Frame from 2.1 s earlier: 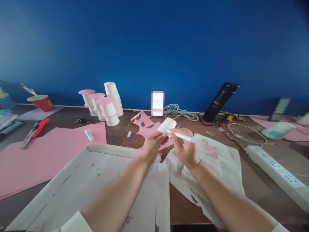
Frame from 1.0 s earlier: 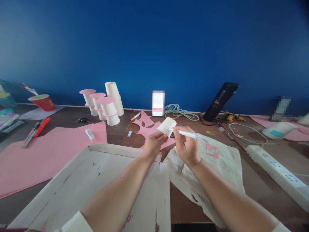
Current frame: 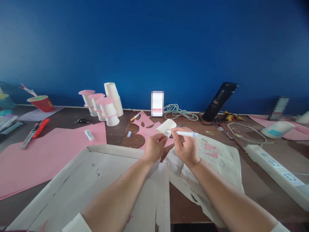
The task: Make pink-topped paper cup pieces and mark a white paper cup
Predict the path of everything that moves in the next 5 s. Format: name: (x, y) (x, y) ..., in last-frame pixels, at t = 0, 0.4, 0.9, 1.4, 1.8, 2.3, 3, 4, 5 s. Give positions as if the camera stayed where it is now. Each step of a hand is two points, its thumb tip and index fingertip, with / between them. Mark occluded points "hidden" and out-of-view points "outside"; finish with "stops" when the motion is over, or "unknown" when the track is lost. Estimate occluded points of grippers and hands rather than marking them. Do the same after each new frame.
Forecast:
left hand: (167, 137)/(168, 143) (167, 133)/(168, 135) (166, 132)/(167, 132) (163, 132)/(164, 133) (163, 132)/(163, 133) (163, 132)/(163, 133) (164, 132)/(164, 133) (167, 133)/(168, 132) (163, 130)/(164, 130)
right hand: (174, 133)/(171, 132) (178, 131)/(176, 128) (175, 132)/(172, 130) (176, 132)/(172, 130) (176, 132)/(173, 130) (175, 133)/(172, 132) (175, 133)/(172, 132) (175, 132)/(172, 130) (180, 130)/(179, 123)

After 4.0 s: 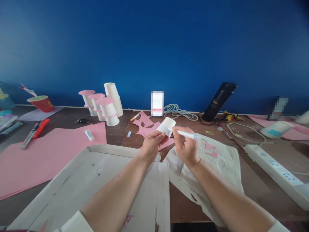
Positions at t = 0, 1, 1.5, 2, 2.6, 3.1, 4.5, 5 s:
white paper cup: (167, 126) (164, 123) (172, 127) (170, 131) (163, 133) (162, 132) stops
white marker pen: (184, 133) (188, 133) (189, 129) (185, 130) (181, 132) (185, 138) (187, 134) (187, 134)
left hand: (167, 133)/(168, 132) (164, 130)/(164, 130) (171, 135)/(172, 133) (161, 128)/(168, 126) (156, 127)/(164, 125) (155, 128)/(160, 126) (158, 127)/(164, 125) (159, 128)/(164, 125)
right hand: (175, 132)/(172, 129) (180, 130)/(179, 123) (183, 125)/(184, 121) unknown

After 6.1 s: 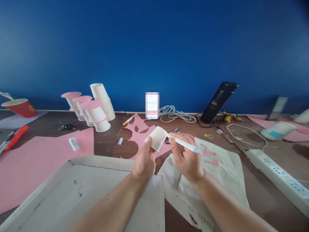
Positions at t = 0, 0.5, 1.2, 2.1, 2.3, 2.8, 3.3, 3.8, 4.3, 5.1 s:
left hand: (151, 136)/(158, 133) (150, 136)/(157, 133) (150, 136)/(156, 133) (148, 135)/(154, 132) (152, 136)/(157, 133) (159, 139)/(159, 134) (159, 140)/(159, 135) (160, 140)/(160, 135) (158, 140)/(157, 135) (156, 139)/(155, 136)

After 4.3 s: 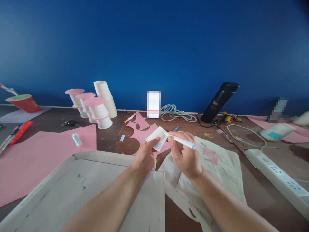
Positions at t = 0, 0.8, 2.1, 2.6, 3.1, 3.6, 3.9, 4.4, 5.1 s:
white marker pen: (182, 140) (181, 141) (181, 141) (178, 143) (178, 144) (177, 144) (176, 143) (176, 143) (177, 134)
right hand: (171, 139)/(169, 134) (171, 139)/(169, 134) (170, 139)/(169, 135) (167, 142)/(165, 137) (167, 142)/(165, 137) (166, 142)/(165, 136) (165, 142)/(164, 137) (166, 142)/(164, 137) (173, 133)/(172, 125)

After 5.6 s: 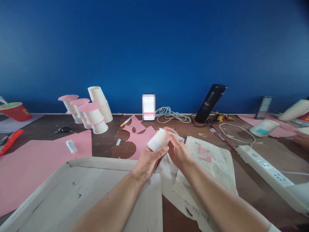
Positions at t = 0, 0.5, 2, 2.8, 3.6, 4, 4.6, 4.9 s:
white paper cup: (158, 140) (150, 140) stops
white marker pen: (174, 135) (177, 139) (172, 146) (171, 146) (171, 146) (171, 146) (169, 148) (169, 148)
left hand: (168, 146)/(166, 133) (153, 138)/(153, 134) stops
right hand: (168, 132)/(162, 128) (170, 136)/(169, 126) (163, 143)/(161, 138) (163, 143)/(160, 138) (162, 143)/(159, 139) (162, 144)/(159, 140) (161, 145)/(157, 141) (160, 146)/(157, 141)

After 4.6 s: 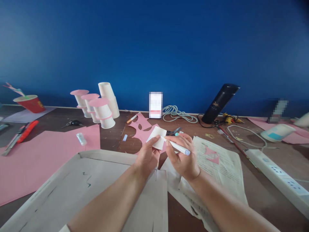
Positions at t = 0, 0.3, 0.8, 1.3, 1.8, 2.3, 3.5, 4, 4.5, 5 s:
white paper cup: (157, 137) (157, 137) (157, 137) (158, 137) (158, 137) (158, 137) (157, 138) (157, 137) (160, 139) (164, 138)
white marker pen: (177, 146) (177, 146) (176, 146) (183, 143) (181, 144) (181, 143) (182, 143) (182, 143) (176, 134) (181, 136)
left hand: (160, 136)/(159, 133) (159, 136)/(159, 133) (159, 136)/(158, 133) (156, 134)/(155, 132) (157, 135)/(157, 133) (157, 135)/(157, 133) (155, 134)/(153, 133) (154, 134)/(153, 133) (156, 134)/(157, 133) (164, 136)/(168, 133)
right hand: (169, 143)/(165, 139) (168, 143)/(165, 139) (168, 143)/(165, 139) (173, 140)/(171, 135) (171, 140)/(169, 135) (172, 140)/(169, 136) (172, 141)/(169, 136) (173, 140)/(170, 136) (172, 134)/(170, 127) (173, 132)/(170, 130)

